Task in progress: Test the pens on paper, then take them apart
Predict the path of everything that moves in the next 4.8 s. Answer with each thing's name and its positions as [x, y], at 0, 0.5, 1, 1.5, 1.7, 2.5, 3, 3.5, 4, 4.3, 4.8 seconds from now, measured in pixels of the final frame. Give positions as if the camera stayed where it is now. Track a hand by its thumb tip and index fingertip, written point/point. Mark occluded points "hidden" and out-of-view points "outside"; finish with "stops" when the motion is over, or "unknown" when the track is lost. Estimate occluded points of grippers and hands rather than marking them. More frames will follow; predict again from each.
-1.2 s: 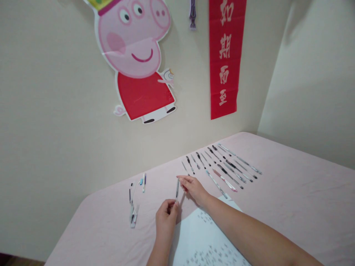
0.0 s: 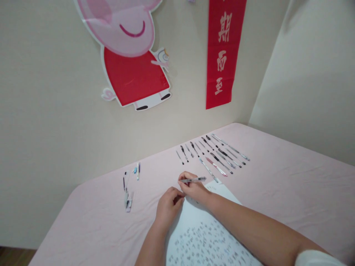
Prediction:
gray gel pen: [192, 180] [197, 188] [196, 190] [196, 190] [196, 190] [197, 187] [197, 188] [197, 188] [198, 186] [201, 182] [198, 186]
right hand: [180, 182]/[179, 182] [190, 198]/[190, 200] [190, 199]/[189, 201] [190, 199]/[189, 201] [191, 199]/[190, 201] [191, 196]/[191, 198] [191, 197]/[190, 199] [191, 197]/[190, 200] [190, 195]/[190, 197] [190, 185]/[189, 185] [190, 184]/[184, 176]

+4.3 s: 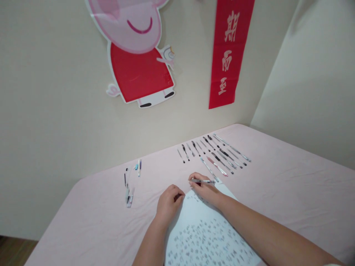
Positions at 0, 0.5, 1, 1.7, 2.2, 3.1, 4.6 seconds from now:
gray gel pen: [201, 181] [201, 184] [199, 174] [202, 169] [202, 165] [205, 167] [202, 171]
clear pen barrel with black refill: [127, 194] [127, 194] [127, 194] [127, 194] [127, 194] [127, 194] [154, 184]
left hand: [181, 197]/[185, 198] [181, 197]/[185, 198] [181, 197]/[184, 199] [181, 196]/[184, 198] [180, 197]/[184, 198] [180, 196]/[184, 197] [153, 194]/[159, 188]
right hand: [191, 183]/[190, 183] [191, 182]/[185, 174] [190, 182]/[191, 165] [197, 173]/[192, 170] [202, 176]/[196, 164] [204, 172]/[198, 166] [197, 175]/[190, 172]

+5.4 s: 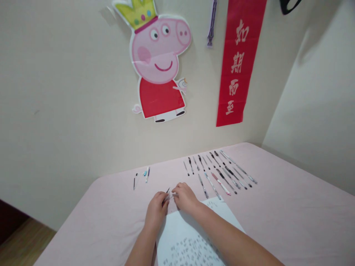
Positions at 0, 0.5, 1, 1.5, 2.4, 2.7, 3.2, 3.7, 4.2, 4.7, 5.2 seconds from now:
left hand: [167, 201]/[170, 198] [170, 203]/[173, 198] [170, 202]/[174, 199] [167, 198]/[170, 198] [168, 203]/[168, 197] [168, 202]/[169, 196] [168, 198]/[168, 194] [168, 201]/[170, 194] [169, 202]/[172, 195] [168, 201]/[171, 193] [169, 197]/[169, 190]
right hand: [175, 197]/[172, 194] [175, 201]/[176, 200] [176, 200]/[175, 200] [176, 193]/[176, 196] [175, 200]/[174, 201] [176, 197]/[174, 199] [175, 195]/[172, 197] [177, 195]/[173, 195] [176, 195]/[172, 197] [174, 198]/[169, 200] [174, 193]/[173, 195]

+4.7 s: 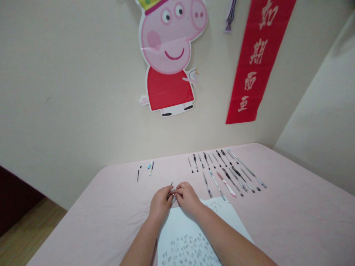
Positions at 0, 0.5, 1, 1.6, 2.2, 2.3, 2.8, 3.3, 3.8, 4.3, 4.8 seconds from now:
white pen section: [174, 191] [176, 189] [178, 186] [178, 189] [180, 188] [180, 187] [181, 187] [177, 191] [176, 193] [178, 191] [180, 188]
left hand: [170, 196]/[173, 188] [171, 192]/[172, 185] [170, 193]/[173, 191] [169, 194]/[174, 192] [165, 193]/[170, 189] [164, 193]/[167, 188] [167, 201]/[172, 193] [168, 199]/[170, 190] [172, 195]/[169, 187] [171, 191]/[170, 187] [169, 194]/[173, 193]
right hand: [177, 193]/[171, 195] [177, 189]/[176, 190] [178, 186]/[178, 186] [174, 190]/[175, 190] [174, 190]/[176, 190] [175, 190]/[176, 190] [176, 189]/[177, 189] [177, 194]/[172, 193] [174, 196]/[170, 195] [174, 192]/[173, 193] [176, 191]/[174, 191]

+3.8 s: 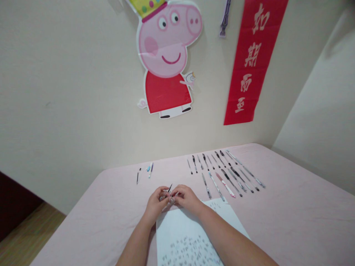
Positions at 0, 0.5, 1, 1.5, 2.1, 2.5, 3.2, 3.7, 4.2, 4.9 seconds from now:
clear pen barrel with black refill: [169, 189] [169, 189] [169, 189] [169, 189] [169, 190] [168, 192] [170, 188] [176, 180] [175, 182] [168, 187]
white pen section: [175, 195] [177, 193] [179, 190] [177, 192] [180, 189] [181, 189] [178, 192] [184, 184] [182, 186] hidden
left hand: [172, 197]/[168, 189] [170, 193]/[169, 189] [168, 196]/[172, 195] [169, 196]/[175, 194] [166, 196]/[167, 190] [165, 197]/[166, 193] [166, 194]/[167, 190] [165, 190]/[166, 190] [166, 191]/[168, 191] [166, 194]/[168, 190]
right hand: [174, 198]/[170, 197] [174, 194]/[172, 195] [175, 192]/[173, 193] [173, 194]/[170, 195] [176, 189]/[173, 189] [176, 188]/[174, 189] [175, 193]/[169, 186] [184, 185]/[178, 177] [183, 187]/[176, 179] [175, 195]/[167, 186]

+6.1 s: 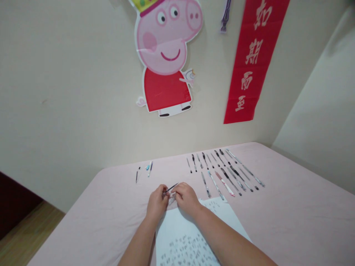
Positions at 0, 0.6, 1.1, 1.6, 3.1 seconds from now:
white pen section: [174, 193] [175, 192] [181, 184] stops
right hand: [178, 194]/[170, 194] [175, 192]/[171, 192] [180, 185]/[177, 185] [182, 183]/[180, 182] [180, 183]/[177, 181]

